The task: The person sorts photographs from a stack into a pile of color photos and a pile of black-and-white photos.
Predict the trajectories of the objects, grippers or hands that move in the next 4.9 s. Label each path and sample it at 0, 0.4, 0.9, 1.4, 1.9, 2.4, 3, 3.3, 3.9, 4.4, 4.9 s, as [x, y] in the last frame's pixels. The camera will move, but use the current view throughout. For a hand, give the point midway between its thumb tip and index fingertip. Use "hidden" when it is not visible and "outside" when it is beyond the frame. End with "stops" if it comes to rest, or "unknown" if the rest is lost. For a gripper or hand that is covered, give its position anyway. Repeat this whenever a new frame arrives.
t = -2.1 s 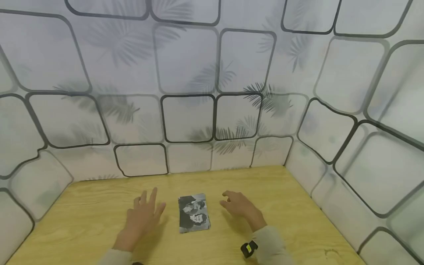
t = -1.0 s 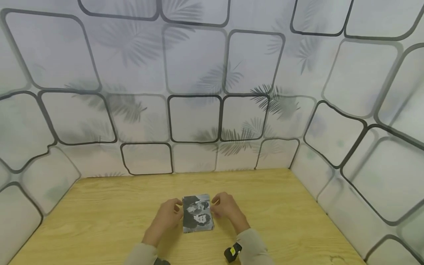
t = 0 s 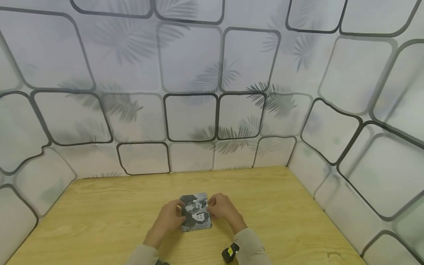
high-contrast black-and-white portrait photo: [195, 212] [195, 211] [193, 210] [192, 207] [189, 209] [191, 206] [198, 205] [203, 205] [219, 201] [233, 199] [241, 201]
left hand: [185, 211] [186, 212] [182, 211] [183, 209] [178, 210] [182, 209] [188, 209] [193, 210] [209, 205] [224, 202] [230, 203]
right hand: [207, 207] [207, 207] [205, 208] [204, 205] [204, 206] [203, 205] [210, 202] [214, 201] [231, 196] [244, 196] [252, 198]

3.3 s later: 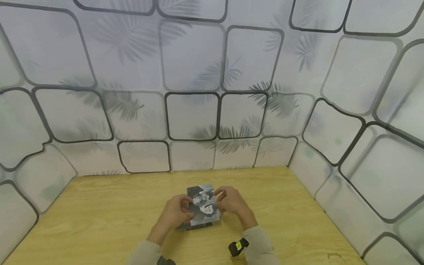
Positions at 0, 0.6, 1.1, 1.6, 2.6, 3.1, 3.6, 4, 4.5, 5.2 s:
high-contrast black-and-white portrait photo: [203, 205] [220, 201] [233, 198] [241, 201] [247, 207] [242, 203] stops
left hand: [193, 209] [210, 204] [224, 202] [230, 203] [238, 208] [230, 204] [194, 193] [180, 198] [175, 206] [176, 208]
right hand: [214, 200] [231, 195] [245, 195] [253, 198] [258, 205] [254, 199] [229, 193] [216, 197] [206, 206] [202, 206]

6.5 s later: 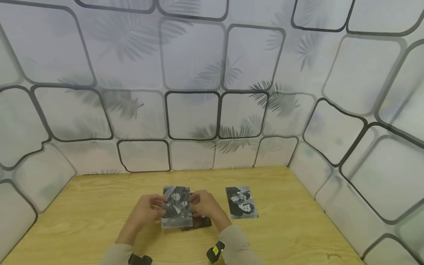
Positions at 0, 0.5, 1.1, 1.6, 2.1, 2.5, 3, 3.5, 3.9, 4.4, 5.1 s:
gray black-and-white photo of two people: [177, 207] [165, 206] [152, 209] [147, 212] [143, 215] [142, 216] [140, 214] [138, 214] stops
left hand: [166, 207] [154, 207] [140, 209] [134, 211] [129, 214] [128, 215] [127, 215] [127, 215] [126, 215] [126, 214] [142, 208]
right hand: [189, 205] [178, 202] [165, 205] [162, 209] [158, 212] [157, 212] [155, 213] [153, 213] [152, 214] [151, 213] [161, 208]

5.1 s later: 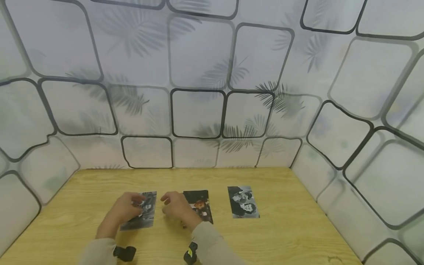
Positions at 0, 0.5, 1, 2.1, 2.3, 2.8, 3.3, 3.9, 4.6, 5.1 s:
dark color photo of a person in a suit: [197, 208] [197, 208] [197, 208] [196, 206] [193, 204] [175, 207] [155, 212] [154, 217] stops
left hand: [144, 204] [168, 202] [180, 204] [187, 203] [184, 202] [165, 207] [144, 211] [128, 211] [131, 211] [131, 214]
right hand: [163, 205] [179, 200] [198, 197] [204, 200] [204, 198] [189, 201] [180, 204] stops

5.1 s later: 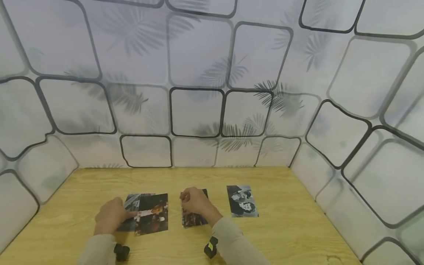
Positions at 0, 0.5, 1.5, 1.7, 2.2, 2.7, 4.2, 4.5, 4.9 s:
gray black-and-white photo of two people: [133, 212] [114, 203] [180, 196] [188, 197] [209, 194] [229, 191] [242, 201] stops
left hand: [130, 212] [104, 192] [169, 192] [177, 194] [195, 195] [217, 191] [220, 196] [200, 195] [186, 199]
right hand: [181, 201] [183, 201] [194, 191] [201, 192] [219, 190] [241, 188] [246, 190] [230, 192] [214, 198]

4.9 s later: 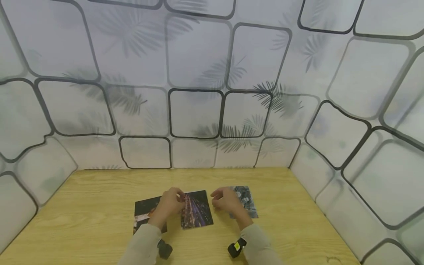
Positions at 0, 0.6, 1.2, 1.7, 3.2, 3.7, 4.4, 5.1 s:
purple night cityscape color photo: [197, 209] [198, 207] [193, 200] [182, 204] [149, 216] stops
left hand: [185, 200] [184, 200] [182, 193] [170, 198] [134, 213] [134, 214] [154, 208] [183, 205]
right hand: [213, 199] [210, 203] [207, 197] [197, 196] [165, 211] [166, 212] [194, 197] [207, 200]

